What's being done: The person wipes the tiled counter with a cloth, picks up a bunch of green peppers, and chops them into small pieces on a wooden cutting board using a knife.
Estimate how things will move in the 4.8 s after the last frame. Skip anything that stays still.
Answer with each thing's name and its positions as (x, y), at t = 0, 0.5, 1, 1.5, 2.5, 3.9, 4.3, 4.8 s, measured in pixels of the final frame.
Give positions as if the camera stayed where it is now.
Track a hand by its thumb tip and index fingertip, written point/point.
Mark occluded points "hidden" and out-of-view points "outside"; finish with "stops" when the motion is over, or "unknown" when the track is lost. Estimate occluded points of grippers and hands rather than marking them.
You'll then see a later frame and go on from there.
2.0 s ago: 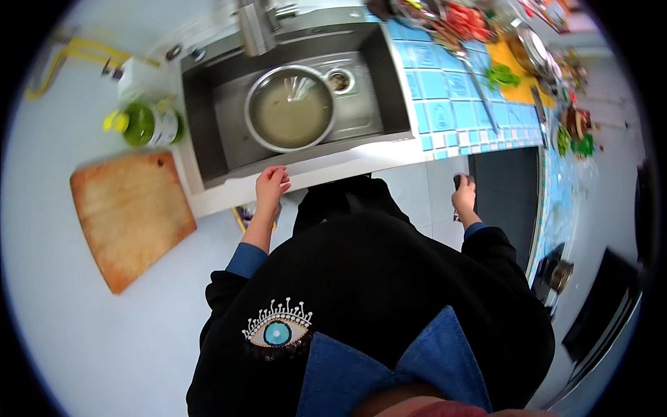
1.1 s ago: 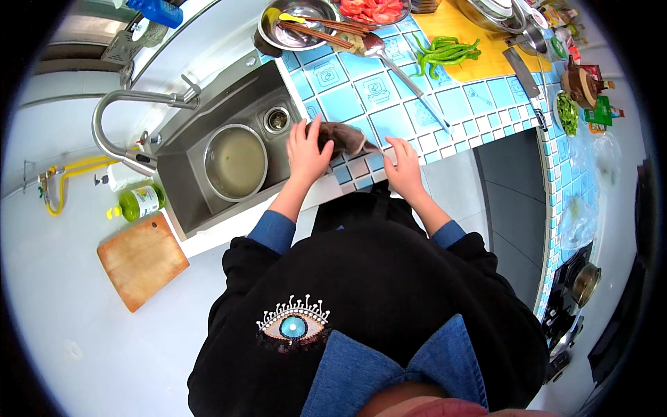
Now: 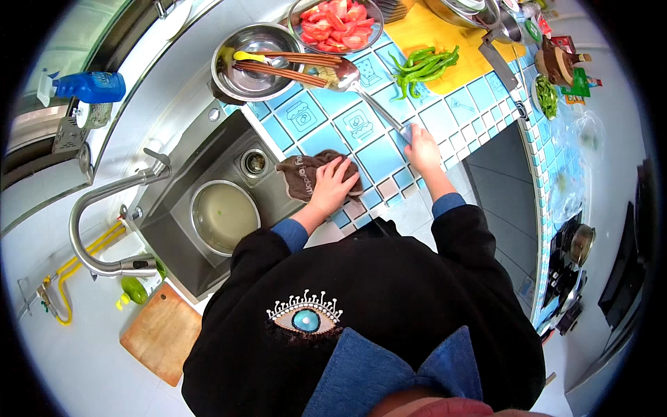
brown cloth: (316, 175) (312, 175) (274, 168) (266, 183) (254, 198) (436, 134) (416, 130) (396, 71)
metal spatula: (379, 108) (389, 153) (347, 180) (325, 193) (329, 153) (320, 135) stops
bunch of long green peppers: (423, 68) (423, 68) (423, 68) (423, 68) (423, 68) (428, 64) (416, 61) (341, 53)
left hand: (344, 186)/(357, 172) (282, 168)/(298, 156) (256, 165)/(271, 155) (288, 179)/(279, 160) (230, 192)/(234, 187) (430, 79)/(422, 46) (414, 72)/(407, 51) (355, 64)/(354, 54)
right hand: (409, 145)/(414, 126) (407, 223)/(411, 219) (408, 215)/(413, 206) (375, 209)/(381, 201) (378, 192)/(381, 177) (420, 142)/(444, 126) (408, 144)/(416, 118) (387, 78)/(394, 55)

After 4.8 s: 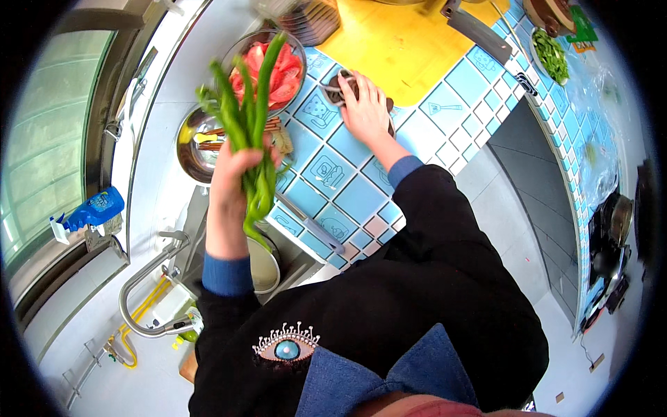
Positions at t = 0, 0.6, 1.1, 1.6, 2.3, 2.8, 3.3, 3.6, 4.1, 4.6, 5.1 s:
brown cloth: (352, 94) (318, 109) (323, 152) (444, 254) (319, 144) (314, 136) (332, 101) (349, 109) (503, 210) (391, 181) (406, 165)
bunch of long green peppers: (250, 141) (237, 243) (239, 257) (257, 244) (286, 264) (298, 256) (313, 242) (310, 242) (313, 200) (358, 88) (369, 74)
left hand: (259, 156)/(264, 133) (244, 255)/(244, 232) (248, 266)/(247, 243) (268, 250)/(266, 232) (301, 274)/(292, 256) (313, 265)/(302, 246) (332, 252)/(319, 234) (328, 252)/(317, 235) (327, 209)/(316, 188) (362, 104)/(340, 79) (367, 97)/(347, 71)
right hand: (345, 105)/(342, 78) (313, 114)/(308, 96) (335, 157)/(313, 148) (453, 250)/(442, 243) (311, 144)/(286, 138) (302, 140)/(277, 131) (311, 70)/(310, 60) (362, 106)/(353, 88) (510, 189)/(503, 186) (396, 178)/(391, 156) (511, 91)/(507, 82)

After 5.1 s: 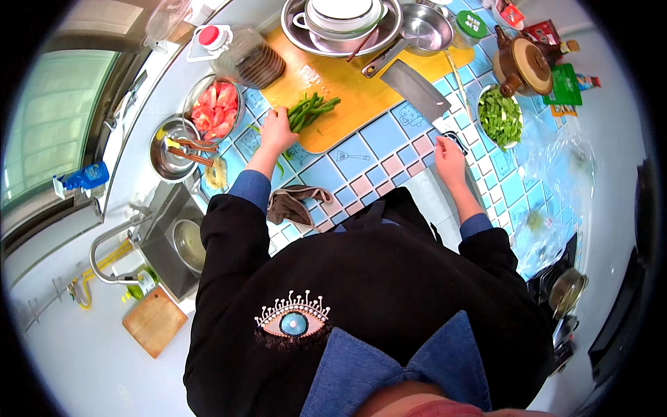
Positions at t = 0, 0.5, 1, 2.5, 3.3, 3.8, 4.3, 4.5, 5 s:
steel cleaver: (421, 96) (417, 93) (395, 116) (359, 109) (357, 112) (357, 115) (366, 114) stops
left hand: (294, 136)/(284, 112) (304, 125)/(291, 104) (307, 124)/(296, 109) (292, 118)/(290, 112) (300, 127)/(295, 116) (320, 137)/(308, 111) (309, 135)/(306, 117) (306, 139)/(304, 119) (315, 132)/(292, 101)
right hand: (438, 146)/(437, 138) (434, 130)/(441, 102) (417, 159)/(417, 132) (383, 145)/(380, 129) (384, 149)/(380, 133) (383, 151)/(380, 135) (388, 147)/(384, 132) stops

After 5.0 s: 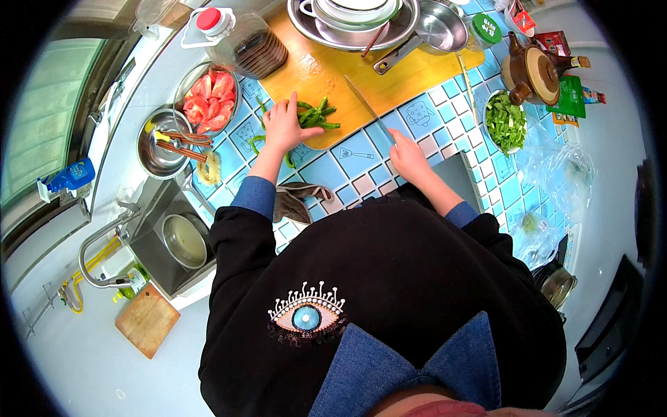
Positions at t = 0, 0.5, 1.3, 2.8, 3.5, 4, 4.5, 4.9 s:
steel cleaver: (371, 111) (370, 110) (354, 115) (344, 112) (346, 113) (346, 114) (344, 111) (340, 110)
left hand: (316, 127)/(293, 93) (301, 98)/(295, 98) (321, 127)/(299, 96) (312, 118)/(295, 99) (316, 113)/(306, 98) (320, 121)/(309, 94) (319, 116)/(301, 96) (319, 115)/(303, 103)
right hand: (394, 147)/(389, 130) (394, 147)/(389, 130) (380, 149)/(376, 133) (374, 147)/(369, 130) (374, 150)/(368, 131) (373, 151)/(368, 133) (370, 149)/(366, 130) (373, 148)/(365, 127)

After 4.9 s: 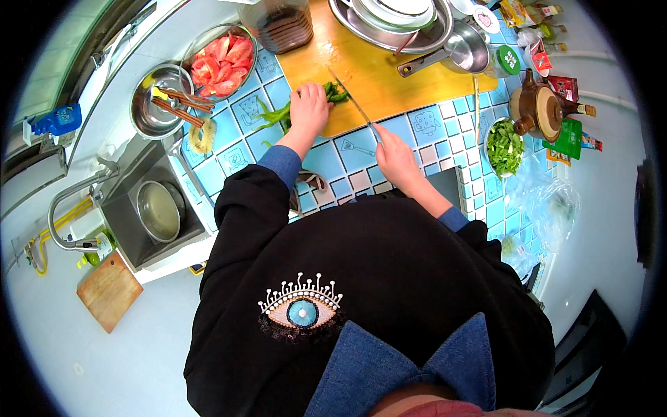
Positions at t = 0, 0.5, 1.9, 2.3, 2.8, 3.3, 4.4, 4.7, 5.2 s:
bunch of long green peppers: (302, 106) (293, 113) (291, 113) (290, 113) (290, 113) stops
steel cleaver: (354, 102) (342, 100) (340, 100) stops
left hand: (328, 103)/(315, 87) (327, 103)/(315, 89) (326, 102)/(317, 88) (328, 102)/(318, 88) (328, 103)/(317, 89) (324, 104)/(317, 93) (328, 103)/(317, 89) (325, 101)/(319, 91) (342, 113)/(316, 86)

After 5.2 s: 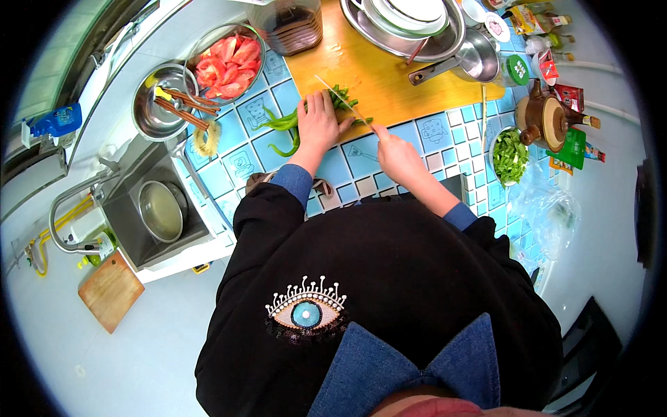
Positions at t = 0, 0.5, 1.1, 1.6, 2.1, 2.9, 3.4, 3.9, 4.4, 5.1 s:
bunch of long green peppers: (300, 122) (307, 115) (291, 110) (262, 138) (281, 133) (291, 129) (261, 141) (228, 153) (229, 150) (275, 143)
steel cleaver: (346, 103) (405, 111) (424, 117) (429, 110) (430, 118) stops
left hand: (350, 118)/(324, 91) (325, 120)/(322, 97) (291, 91)/(286, 74) (235, 118)/(237, 95) (253, 113)/(258, 113) (253, 118)/(264, 114) (245, 130)/(238, 123) (232, 145)/(217, 132) (201, 151)/(208, 138) (278, 131)/(269, 115)
right hand: (384, 146)/(378, 129) (421, 159)/(423, 134) (441, 156)/(441, 133) (452, 145)/(448, 125) (334, 148)/(331, 122) (319, 140)/(327, 133) (346, 144)/(341, 132) (348, 159)/(343, 150) (352, 160)/(348, 151) (330, 115)/(323, 116)

